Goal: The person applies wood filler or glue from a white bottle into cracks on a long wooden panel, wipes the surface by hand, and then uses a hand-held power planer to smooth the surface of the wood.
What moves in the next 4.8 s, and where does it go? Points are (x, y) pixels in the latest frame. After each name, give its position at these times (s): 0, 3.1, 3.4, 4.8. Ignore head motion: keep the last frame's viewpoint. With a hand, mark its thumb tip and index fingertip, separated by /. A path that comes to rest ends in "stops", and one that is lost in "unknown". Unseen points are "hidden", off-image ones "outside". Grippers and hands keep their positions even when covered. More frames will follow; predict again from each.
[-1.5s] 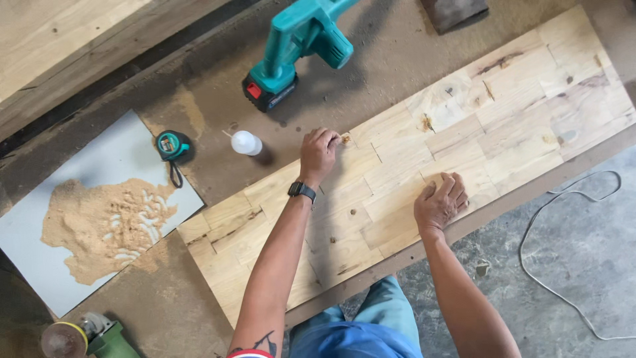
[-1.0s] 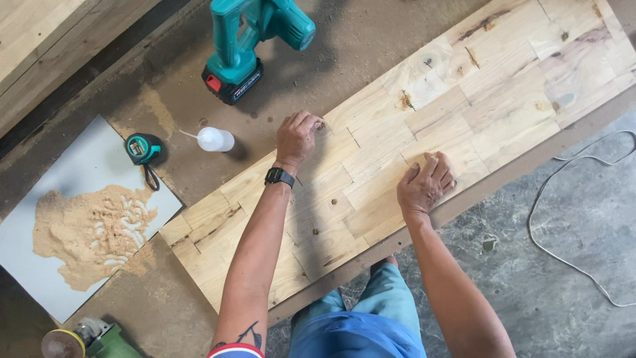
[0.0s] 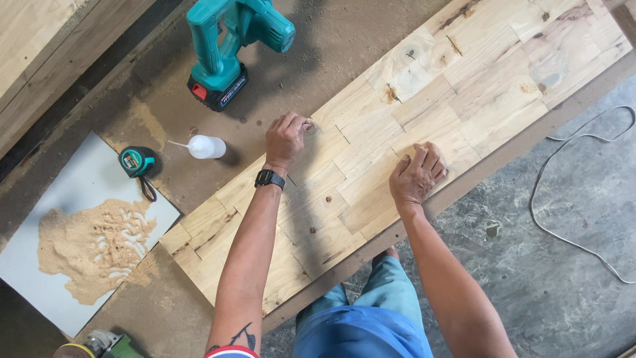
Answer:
grey corded power planer: hidden outside outside (570, 78)
left hand: (309, 123)/(306, 125) (290, 220)/(284, 205) (334, 172)/(330, 155) (497, 84)/(497, 103)
right hand: (405, 159)/(414, 148) (598, 37)/(591, 54) outside (634, 52)/(600, 39)

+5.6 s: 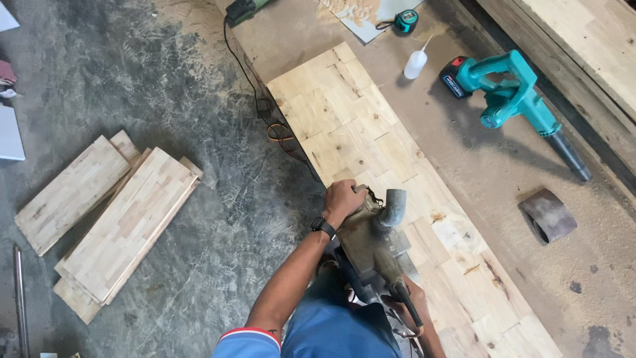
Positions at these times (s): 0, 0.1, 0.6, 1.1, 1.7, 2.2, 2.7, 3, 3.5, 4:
grey corded power planer: (372, 244) (372, 241) (305, 141) (278, 94) (278, 93) (317, 146) (290, 109) (276, 77) (310, 124) (316, 76)
left hand: (365, 190)/(353, 196) (363, 191)/(350, 195) (296, 101)/(289, 105) (266, 62)/(262, 58) (257, 60)/(258, 55) (300, 115)/(303, 120) (270, 77)/(270, 80) (248, 46)/(252, 43) (289, 94)/(292, 100) (293, 46)/(293, 42)
right hand: (384, 300)/(391, 287) (389, 302)/(392, 286) (307, 189)/(321, 184) (288, 151)/(295, 146) (288, 141)/(293, 135) (328, 186)/(338, 197) (301, 151)/(307, 146) (286, 124)/(290, 117) (321, 170)/(327, 169) (326, 127)/(332, 126)

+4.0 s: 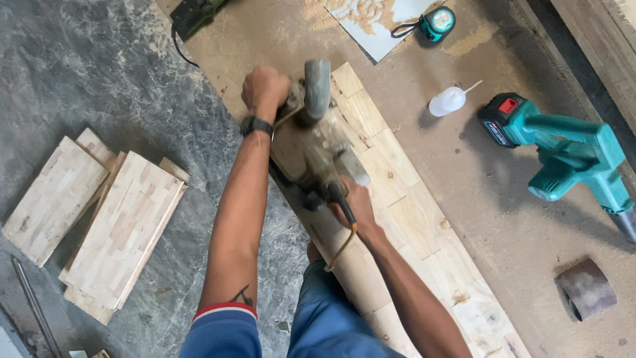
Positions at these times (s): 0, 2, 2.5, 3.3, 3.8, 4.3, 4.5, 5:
grey corded power planer: (311, 144) (342, 85) (322, 101) (264, 134) (268, 131) (328, 104) (348, 98) (357, 108)
right hand: (327, 199)/(334, 189) (359, 144)/(370, 136) (337, 154)/(343, 145) (292, 182)/(292, 179) (299, 173)/(291, 163) (344, 160)/(344, 150) (354, 156)/(360, 148) (362, 167)/(371, 161)

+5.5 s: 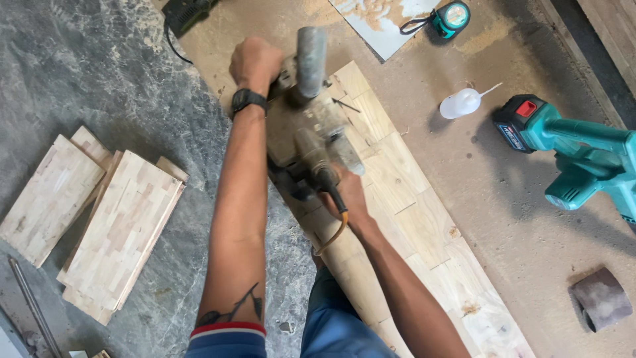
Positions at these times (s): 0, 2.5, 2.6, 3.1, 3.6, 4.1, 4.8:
grey corded power planer: (306, 134) (369, 113) (363, 119) (310, 140) (260, 155) (278, 168) (363, 150)
right hand: (319, 185)/(324, 182) (379, 173)/(388, 167) (370, 178)/(380, 172) (331, 197)/(331, 190) (284, 209)/(279, 193) (300, 216)/(295, 204) (378, 210)/(380, 201)

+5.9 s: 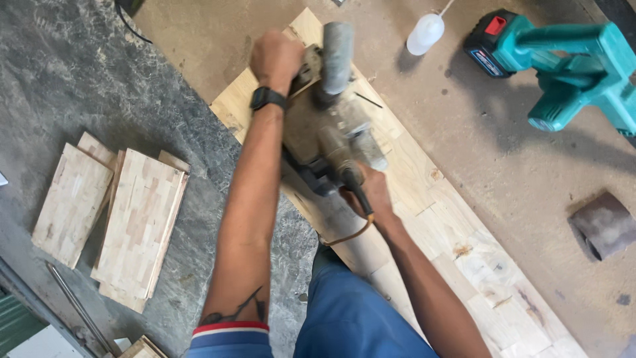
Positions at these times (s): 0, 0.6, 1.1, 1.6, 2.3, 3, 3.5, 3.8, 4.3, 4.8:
grey corded power planer: (326, 127) (265, 156) (257, 168) (297, 158) (382, 131) (373, 147) (329, 174) (298, 181) (291, 191) (314, 191)
left hand: (293, 47)/(288, 49) (217, 85)/(217, 87) (202, 100)/(207, 104) (249, 89)/(250, 97) (348, 48)/(345, 51) (344, 67)/(334, 65) (291, 99)/(284, 102) (250, 117)/(246, 116) (242, 129)/(241, 129) (262, 134)/(255, 132)
right hand: (343, 182)/(345, 180) (289, 202)/(287, 197) (284, 218)/(282, 193) (325, 207)/(323, 198) (393, 196)/(403, 188) (387, 209)/(393, 202) (345, 230)/(348, 215) (319, 236)/(318, 216) (315, 240)/(314, 222) (340, 241)/(338, 220)

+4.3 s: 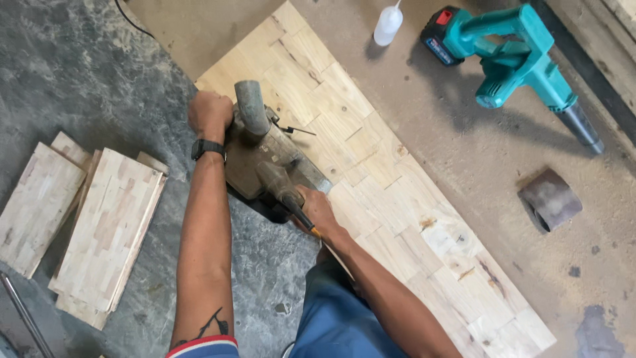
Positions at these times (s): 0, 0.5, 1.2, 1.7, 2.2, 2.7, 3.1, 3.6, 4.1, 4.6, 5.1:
grey corded power planer: (268, 164) (290, 165) (356, 137) (379, 137) (377, 155) (331, 176) (284, 194) (289, 191) (359, 164) (395, 160) (421, 166)
left hand: (224, 103)/(223, 105) (242, 107)/(236, 108) (316, 74)/(316, 77) (346, 65)/(341, 64) (349, 88)/(340, 91) (292, 112)/(284, 110) (238, 134)/(234, 136) (239, 135)/(236, 138) (322, 103)/(318, 106) (366, 92)/(360, 92) (393, 96)/(386, 101)
right hand: (290, 212)/(289, 196) (314, 211)/(312, 194) (378, 195)/(377, 180) (392, 194)/(400, 185) (391, 213)/(398, 204) (354, 227)/(356, 218) (311, 238)/(307, 223) (315, 236)/(313, 221) (384, 220)/(385, 209) (406, 217)/(414, 210) (432, 223)/(443, 216)

